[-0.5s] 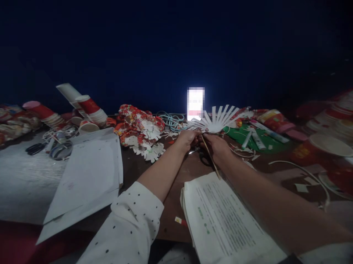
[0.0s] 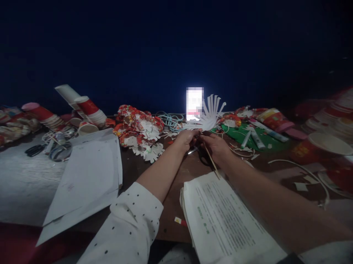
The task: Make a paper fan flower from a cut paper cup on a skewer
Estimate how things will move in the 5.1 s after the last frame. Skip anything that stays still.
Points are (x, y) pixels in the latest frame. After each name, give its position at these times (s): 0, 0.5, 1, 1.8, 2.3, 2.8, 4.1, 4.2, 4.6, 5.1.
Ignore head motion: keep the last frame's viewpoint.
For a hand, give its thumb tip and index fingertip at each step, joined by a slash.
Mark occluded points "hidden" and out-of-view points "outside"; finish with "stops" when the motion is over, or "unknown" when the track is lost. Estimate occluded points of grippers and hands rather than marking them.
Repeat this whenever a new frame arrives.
fan-shaped cut paper cup: (207, 122) (209, 122) (207, 121) (207, 123) (205, 124) (201, 127) (197, 126) (198, 126) (207, 127) (211, 126)
left hand: (202, 130)/(199, 131) (204, 128)/(200, 131) (205, 129)/(204, 130) (206, 131)/(203, 132) (209, 128)/(201, 132) (208, 130)/(203, 131) (192, 129)/(191, 128) unknown
right hand: (198, 136)/(199, 132) (201, 135)/(202, 133) (200, 133)/(202, 133) (200, 135)/(202, 138) (199, 137)/(200, 134) (203, 134)/(204, 132) (202, 142)/(202, 139) (201, 142)/(202, 139) (201, 137)/(202, 136) (204, 134)/(206, 133)

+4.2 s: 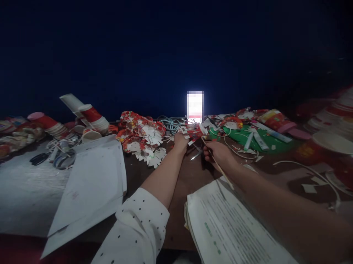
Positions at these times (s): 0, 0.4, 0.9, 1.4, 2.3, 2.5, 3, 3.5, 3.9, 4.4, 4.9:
fan-shaped cut paper cup: (200, 130) (209, 130) (213, 129) (213, 129) (215, 130) (215, 130) (216, 130) (218, 130) (218, 131) (217, 130) (220, 130)
right hand: (204, 145)/(204, 143) (203, 141)/(204, 139) (206, 138)/(208, 136) (201, 139)/(201, 136) (204, 138)/(204, 135) (203, 139)/(202, 136) (204, 139)/(202, 135) (205, 139)/(203, 136) (203, 139)/(202, 137) (204, 140)/(202, 138) (206, 140)/(200, 141)

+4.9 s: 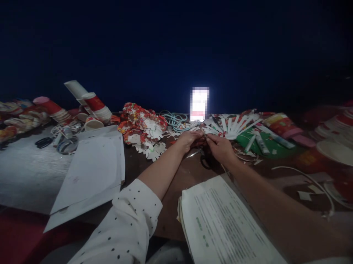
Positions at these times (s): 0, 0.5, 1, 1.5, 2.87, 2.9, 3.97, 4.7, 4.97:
fan-shaped cut paper cup: (222, 130) (221, 131) (220, 131) (217, 130) (215, 131) (215, 131) (215, 130) (216, 130) (213, 129)
right hand: (206, 139)/(201, 139) (207, 139)/(201, 141) (207, 140)/(201, 140) (206, 139)/(201, 136) (203, 139)/(200, 136) (203, 139)/(200, 136) (205, 141)/(202, 128) unknown

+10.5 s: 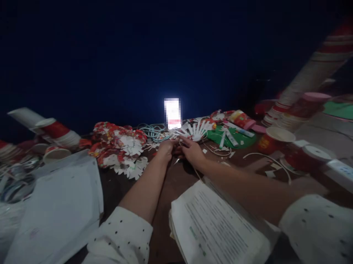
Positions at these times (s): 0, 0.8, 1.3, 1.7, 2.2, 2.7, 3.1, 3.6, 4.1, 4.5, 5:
right hand: (180, 148)/(178, 135) (182, 145)/(182, 133) (181, 147)/(180, 134) (183, 149)/(180, 132) (183, 149)/(180, 132) (180, 146)/(178, 133) (181, 146)/(178, 134) (180, 147)/(178, 135) (180, 148)/(178, 134) (179, 150)/(177, 139) (178, 148)/(176, 144)

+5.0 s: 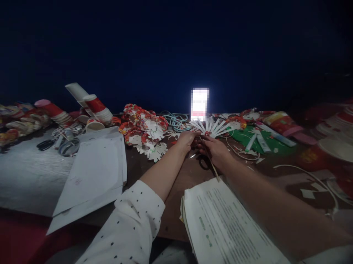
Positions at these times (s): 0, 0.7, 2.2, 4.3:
fan-shaped cut paper cup: (210, 130) (211, 124) (213, 124) (210, 121)
left hand: (201, 132)/(199, 133) (203, 131)/(200, 133) (202, 131)/(201, 132) (197, 125)/(198, 129)
right hand: (199, 141)/(197, 136) (200, 140)/(199, 133) (200, 138)/(202, 133) (203, 137)/(205, 131)

